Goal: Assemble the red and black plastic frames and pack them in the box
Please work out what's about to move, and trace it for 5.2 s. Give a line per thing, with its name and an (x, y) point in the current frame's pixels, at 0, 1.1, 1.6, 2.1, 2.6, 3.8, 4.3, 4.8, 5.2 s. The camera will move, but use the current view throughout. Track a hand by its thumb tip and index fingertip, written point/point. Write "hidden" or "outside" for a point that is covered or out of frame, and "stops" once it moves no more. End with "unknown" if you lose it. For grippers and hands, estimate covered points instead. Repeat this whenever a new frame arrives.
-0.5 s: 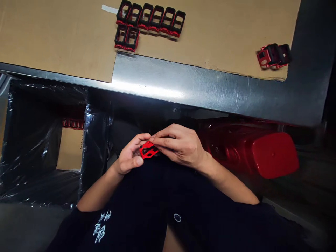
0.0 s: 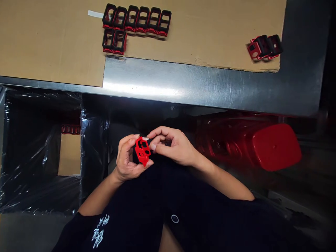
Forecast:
red and black plastic frame: (143, 151) (148, 158) (147, 160) (146, 157) (145, 152) (98, 142) hidden hidden hidden
red and black plastic frame: (274, 46) (274, 46) (274, 46) (274, 46) (274, 46) (274, 46) (274, 46) (280, 33) (183, 97)
red and black plastic frame: (259, 48) (259, 48) (259, 48) (259, 48) (259, 48) (259, 48) (259, 48) (262, 35) (167, 104)
left hand: (153, 163)/(135, 140) (157, 163)/(145, 156) (157, 166)/(142, 154) (156, 168)/(139, 144) (154, 169)/(137, 140) (99, 137)/(98, 136) unknown
right hand: (151, 147)/(148, 139) (150, 153)/(146, 154) (153, 156)/(147, 157) (160, 143)/(159, 147) (150, 151)/(155, 156) (141, 134)/(144, 132) (162, 118)/(173, 126) (258, 39)/(297, 17) (167, 111)/(184, 79)

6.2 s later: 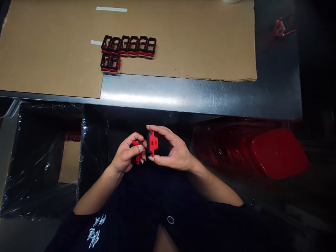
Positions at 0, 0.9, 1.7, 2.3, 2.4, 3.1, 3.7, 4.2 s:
red and black plastic frame: (152, 143) (152, 150) (144, 148) (143, 150) (142, 150) (149, 152) (154, 154) (143, 155)
red and black plastic frame: (137, 152) (139, 156) (134, 155) (135, 156) (134, 156) (139, 159) (129, 157) (134, 164)
left hand: (144, 146)/(142, 141) (150, 162)/(148, 145) (146, 160)/(139, 137) (149, 165)/(139, 134) (149, 164)/(139, 133) (147, 159)/(146, 141) (133, 155)/(137, 147) (143, 169)/(149, 142)
right hand: (150, 156)/(148, 128) (159, 154)/(153, 153) (147, 163)/(145, 160) (148, 160)/(143, 161) (150, 161)/(144, 160) (145, 159)/(145, 150) (157, 151)/(147, 148) (147, 163)/(138, 162)

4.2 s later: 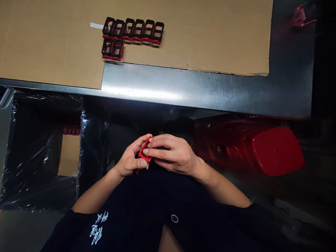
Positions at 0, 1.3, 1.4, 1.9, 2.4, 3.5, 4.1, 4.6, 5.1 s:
red and black plastic frame: (146, 150) (145, 147) (143, 147) (87, 138) hidden hidden hidden hidden hidden
red and black plastic frame: (137, 160) (135, 151) (134, 152) (92, 152) hidden (77, 139) (149, 141) (148, 139) (152, 143)
left hand: (148, 165)/(153, 137) (153, 162)/(139, 132) (152, 162)/(136, 131) (84, 151)/(73, 128) unknown
right hand: (152, 158)/(143, 157) (150, 147)/(149, 143) (148, 146)/(147, 143) (138, 141)/(139, 140) (134, 136)/(140, 135) (122, 149)/(121, 132) (145, 157)/(145, 125) (148, 157)/(147, 128) (163, 127)/(155, 143)

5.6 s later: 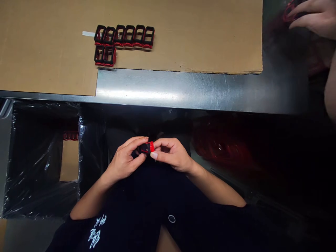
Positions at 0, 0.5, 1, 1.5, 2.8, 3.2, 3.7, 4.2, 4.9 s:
red and black plastic frame: (146, 148) (143, 143) (142, 146) (142, 146) (144, 144) (135, 147) (137, 151) (137, 151) (141, 156)
left hand: (143, 153)/(148, 138) (150, 159)/(138, 130) (149, 159)/(138, 132) (148, 156)/(128, 136) (152, 164)/(144, 133) (145, 161)/(130, 136) (149, 160)/(123, 143) (149, 159)/(126, 141) (148, 161)/(134, 149)
right hand: (150, 155)/(149, 153) (146, 157)/(144, 158) (147, 156)/(143, 155) (142, 154)/(142, 136) (143, 150)/(146, 148) (147, 150)/(142, 146) (142, 153)/(141, 148) (143, 149)/(139, 150) (143, 152)/(139, 154)

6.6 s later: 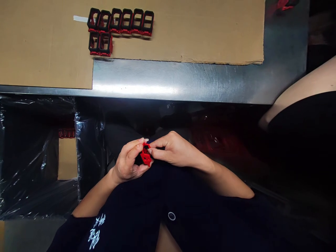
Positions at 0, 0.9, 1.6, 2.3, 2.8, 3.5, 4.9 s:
red and black plastic frame: (146, 154) (147, 155) (148, 156) (149, 157) (150, 159) (150, 158) (142, 148)
left hand: (152, 159)/(143, 144) (152, 161)/(145, 145) (154, 163)/(146, 145) (154, 165)/(147, 145) (155, 167)/(151, 148) (155, 166)/(150, 148) (151, 166)/(137, 134)
right hand: (149, 150)/(152, 161) (150, 152)/(154, 160) (153, 154)/(154, 161) (156, 155)/(152, 163) (158, 156)/(164, 166) (154, 155)/(161, 163) (154, 150)/(146, 141)

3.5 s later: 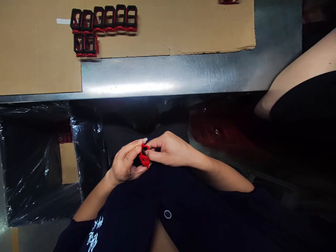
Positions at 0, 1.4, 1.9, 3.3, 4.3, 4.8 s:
red and black plastic frame: (144, 156) (136, 146) (135, 144) (145, 146) hidden hidden
left hand: (151, 163)/(141, 146) (145, 163)/(129, 133) (145, 154)/(128, 133) (151, 159)/(129, 126) unknown
right hand: (149, 153)/(156, 160) (148, 147)/(141, 139) (140, 147)/(142, 137) (149, 139)/(142, 139) (136, 130)/(140, 129) (130, 121)/(136, 123)

